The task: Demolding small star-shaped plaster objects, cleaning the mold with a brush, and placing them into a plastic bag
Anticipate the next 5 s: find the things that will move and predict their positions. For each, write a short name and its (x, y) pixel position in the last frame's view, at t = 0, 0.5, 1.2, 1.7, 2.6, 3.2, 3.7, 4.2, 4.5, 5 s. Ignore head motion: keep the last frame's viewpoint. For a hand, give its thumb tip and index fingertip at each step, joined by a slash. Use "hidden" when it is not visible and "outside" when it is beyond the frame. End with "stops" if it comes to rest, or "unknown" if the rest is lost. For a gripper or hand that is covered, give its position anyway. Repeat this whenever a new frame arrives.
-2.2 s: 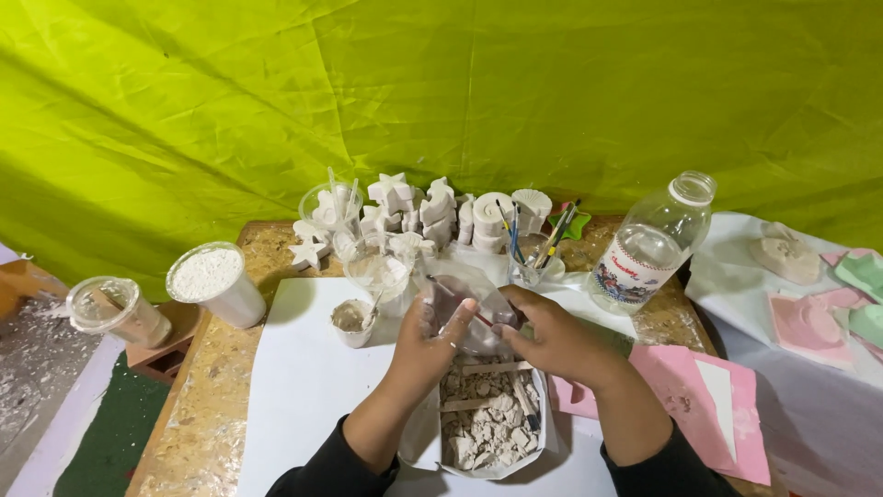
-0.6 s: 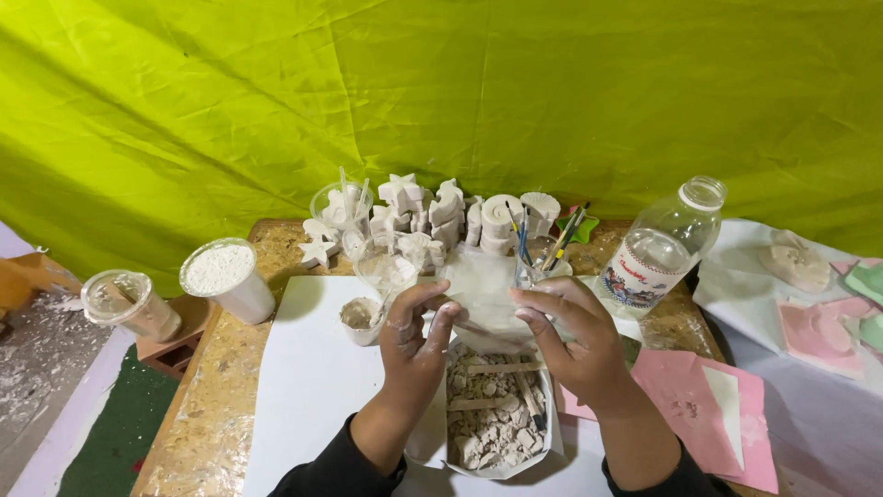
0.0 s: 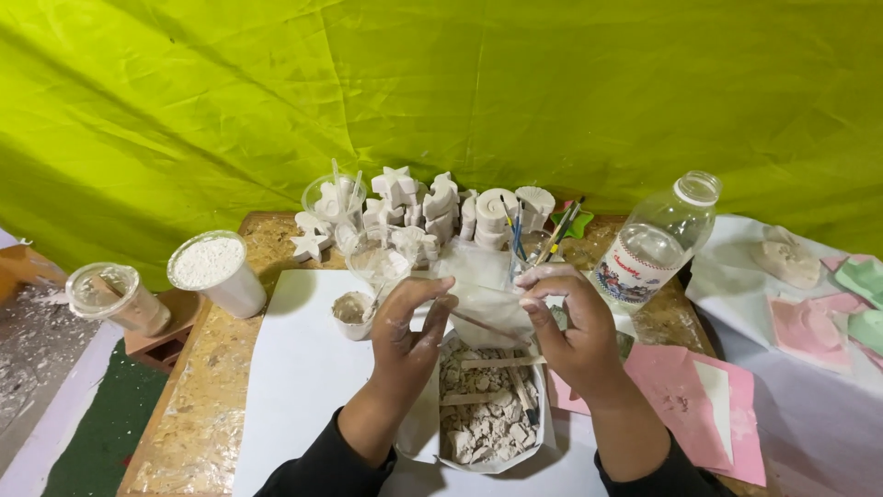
clear plastic bag with plaster shapes and a brush: (487, 315) (488, 319) (476, 315) (480, 318) (501, 323) (488, 316) (488, 303) (475, 304) stops
left hand: (450, 301)/(453, 279) (453, 294)/(453, 293) (441, 282)/(437, 278) (436, 283)/(438, 276) (483, 307)/(482, 301) (475, 299)/(465, 302) (471, 303)/(454, 310) (443, 278)/(438, 298) stops
right hand: (527, 297)/(522, 294) (530, 297)/(541, 296) (505, 309)/(495, 290) (521, 307)/(507, 298) (527, 297)/(516, 293) (515, 286)/(506, 306) (518, 278)/(511, 289) (496, 330)/(492, 268) (498, 311)/(500, 253) (501, 321)/(495, 255)

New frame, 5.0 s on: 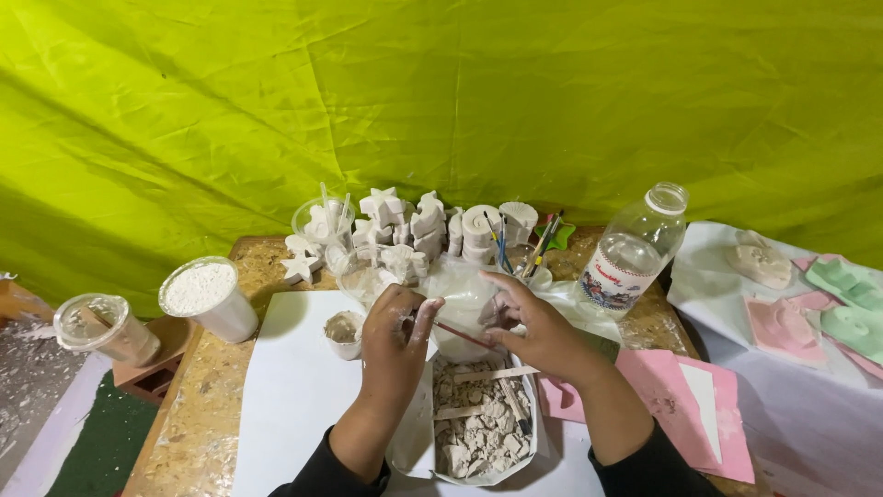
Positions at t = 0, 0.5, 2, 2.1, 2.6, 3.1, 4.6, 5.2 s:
clear plastic bag with plaster shapes and a brush: (462, 315) (460, 329) (457, 314) (475, 310) (753, 67) (683, 151) (576, 226) (576, 226)
left hand: (433, 296)/(430, 315) (437, 301)/(433, 318) (406, 298)/(424, 295) (407, 297)/(423, 292) (432, 307)/(440, 311) (428, 303)/(441, 307) (440, 300)/(451, 312) (451, 309)/(451, 292)
right hand: (489, 336)/(481, 271) (484, 325)/(460, 303) (472, 332)/(464, 321) (489, 316)/(486, 309) (766, 40)/(787, 30) (687, 147)/(689, 148) (638, 213)/(638, 206) (729, 265)/(736, 257)

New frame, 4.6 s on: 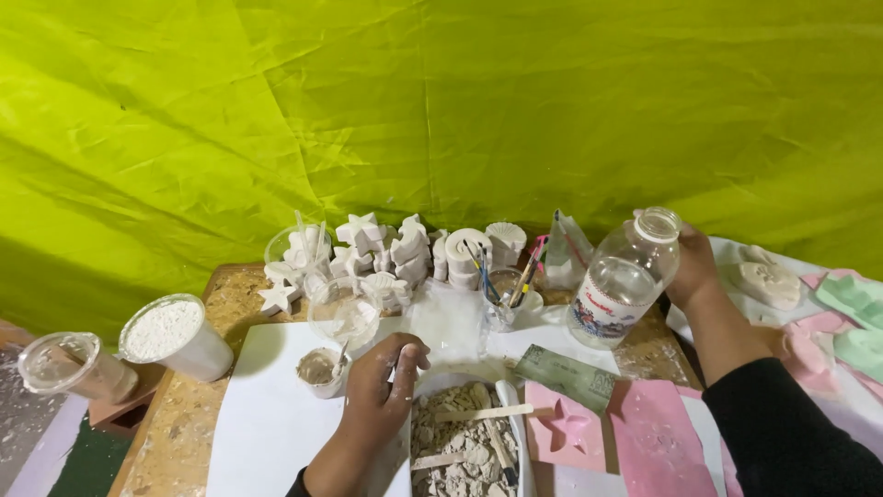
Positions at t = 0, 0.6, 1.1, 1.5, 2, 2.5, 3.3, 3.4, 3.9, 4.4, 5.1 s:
empty clear plastic bag: (447, 319) (447, 319) (447, 319) (446, 322) (464, 303) (452, 355) (440, 381) (447, 369) (459, 366) (453, 340) (442, 319)
left hand: (411, 349)/(426, 358) (428, 351)/(429, 333) (416, 355)/(426, 331) (421, 357)/(426, 334) (440, 357)/(406, 314) (419, 354)/(422, 331) (417, 349)/(419, 342) (424, 354)/(426, 340) (450, 382)/(440, 334) (426, 346)/(428, 342) (408, 337)/(415, 316)
right hand: (631, 238)/(630, 230) (727, 304)/(735, 295) (464, 363)/(459, 345) (465, 349)/(463, 347) (494, 320)/(489, 319) (487, 321)/(509, 293) (465, 371)/(462, 366) (475, 362)/(472, 352) (490, 347)/(491, 339) (499, 346)/(494, 314) (781, 420)/(786, 411)

